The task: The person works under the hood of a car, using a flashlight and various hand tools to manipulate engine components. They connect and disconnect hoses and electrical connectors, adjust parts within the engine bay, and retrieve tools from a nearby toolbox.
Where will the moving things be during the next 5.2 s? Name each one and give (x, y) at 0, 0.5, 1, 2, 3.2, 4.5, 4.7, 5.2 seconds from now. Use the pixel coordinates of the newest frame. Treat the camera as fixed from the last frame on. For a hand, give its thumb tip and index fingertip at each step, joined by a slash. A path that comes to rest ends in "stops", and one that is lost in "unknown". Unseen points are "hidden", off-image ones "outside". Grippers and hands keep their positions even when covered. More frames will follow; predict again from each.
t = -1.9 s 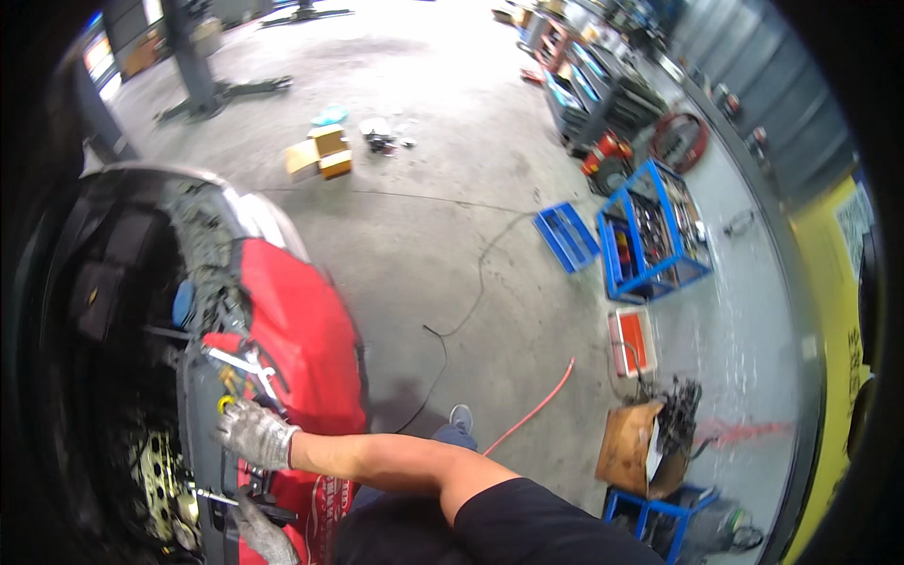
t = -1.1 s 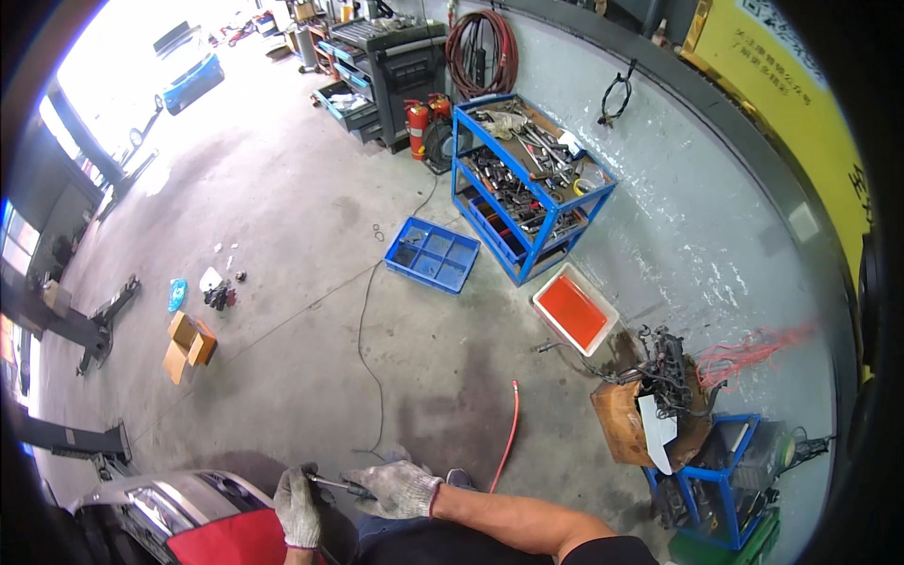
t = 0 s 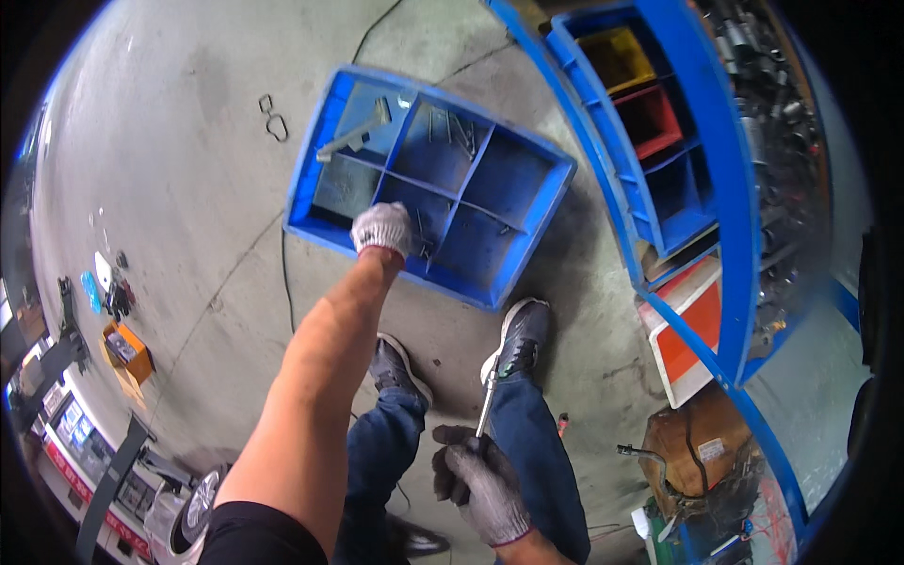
socket driver with black handle and steel shaft: (483, 421) (485, 412) (477, 410) (482, 389) outside outside outside outside
small metal bolt: hidden hidden hidden (390, 254) outside outside hidden hidden
left hand: (393, 217)/(390, 225) (397, 214)/(394, 216) (407, 228)/(409, 217) (386, 278)/(382, 277) outside outside outside outside
right hand: (450, 453)/(439, 443) (458, 445)/(441, 430) (441, 446)/(429, 431) (456, 422)/(451, 410) outside outside outside outside

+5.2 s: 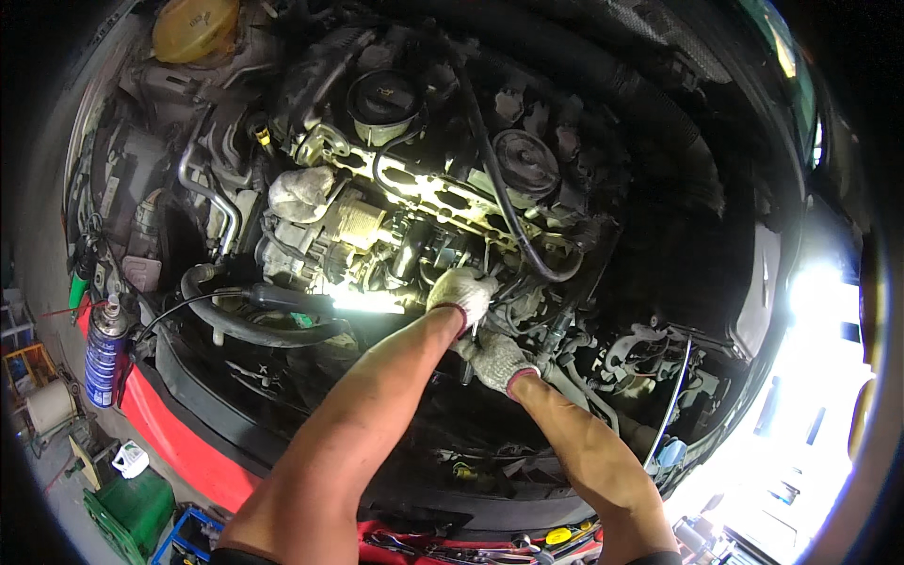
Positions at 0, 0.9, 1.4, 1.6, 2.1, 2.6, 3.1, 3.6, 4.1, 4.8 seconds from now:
socket driver with black handle and steel shaft: (473, 339) (484, 347) (495, 293) (491, 301) (496, 313) (498, 309) (504, 310) (496, 315) stops
left hand: (493, 281)/(474, 278) (510, 273)/(493, 275) (493, 302)/(472, 293) (499, 323)/(464, 338) (502, 355)/(477, 357) (495, 359)/(485, 356) (507, 364)/(497, 362) (506, 352)/(485, 355) stops
right hand: (456, 342)/(467, 336) (483, 333)/(486, 333) (481, 337)/(484, 328) (485, 318)/(482, 317) (492, 319)/(487, 320) (479, 320)/(498, 318) (485, 323)/(503, 324) (509, 285)/(496, 290) (503, 283)/(494, 283) (507, 281)/(494, 294)

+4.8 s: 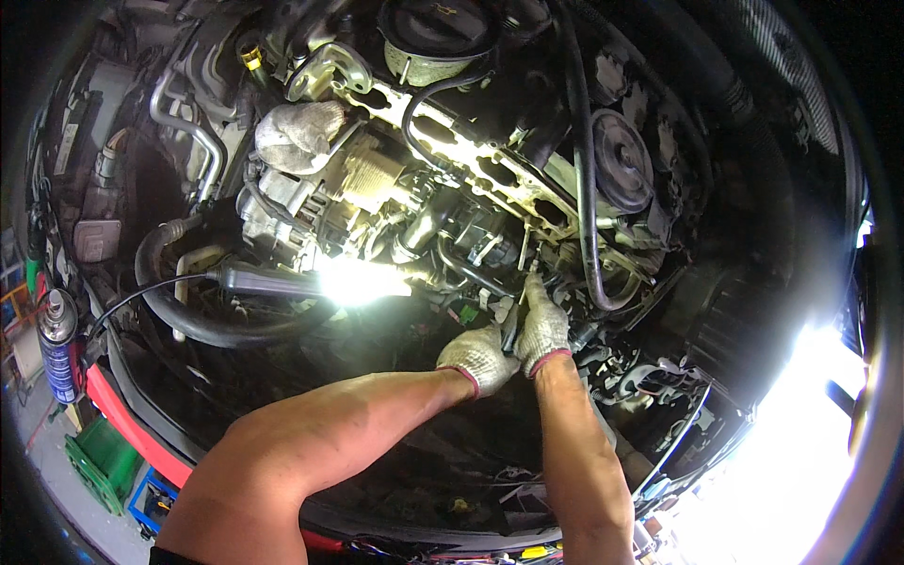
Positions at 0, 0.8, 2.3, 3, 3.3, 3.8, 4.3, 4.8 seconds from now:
left hand: (518, 359)/(496, 345) (508, 368)/(487, 361) (519, 362)/(483, 361) (525, 372)/(490, 357) (514, 360)/(481, 350) (515, 358)/(481, 353) (512, 355)/(475, 342) (506, 356)/(471, 336)
right hand: (535, 273)/(517, 282) (518, 277)/(507, 287) (493, 314)/(493, 312) (496, 311)/(506, 307) (500, 301)/(503, 306) (503, 301)/(507, 315) (492, 310)/(502, 317) (484, 309)/(499, 311)

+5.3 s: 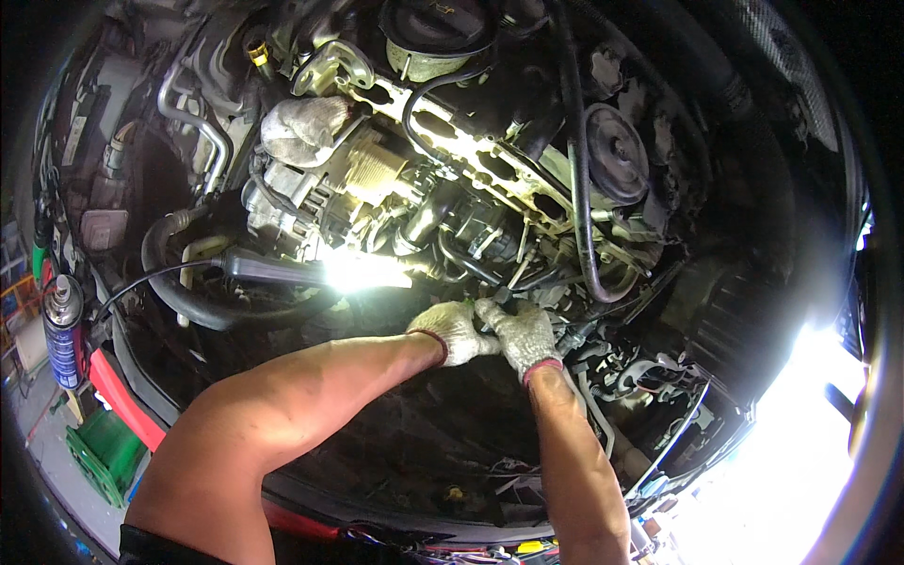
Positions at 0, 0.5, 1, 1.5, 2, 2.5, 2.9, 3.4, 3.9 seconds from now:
left hand: (506, 347)/(473, 325) (510, 350)/(475, 337) (509, 349)/(479, 345) (498, 346)/(472, 338) (505, 343)/(476, 334) (500, 343)/(471, 333) (505, 345)/(471, 333) (508, 340)/(478, 326) (490, 338)/(470, 336)

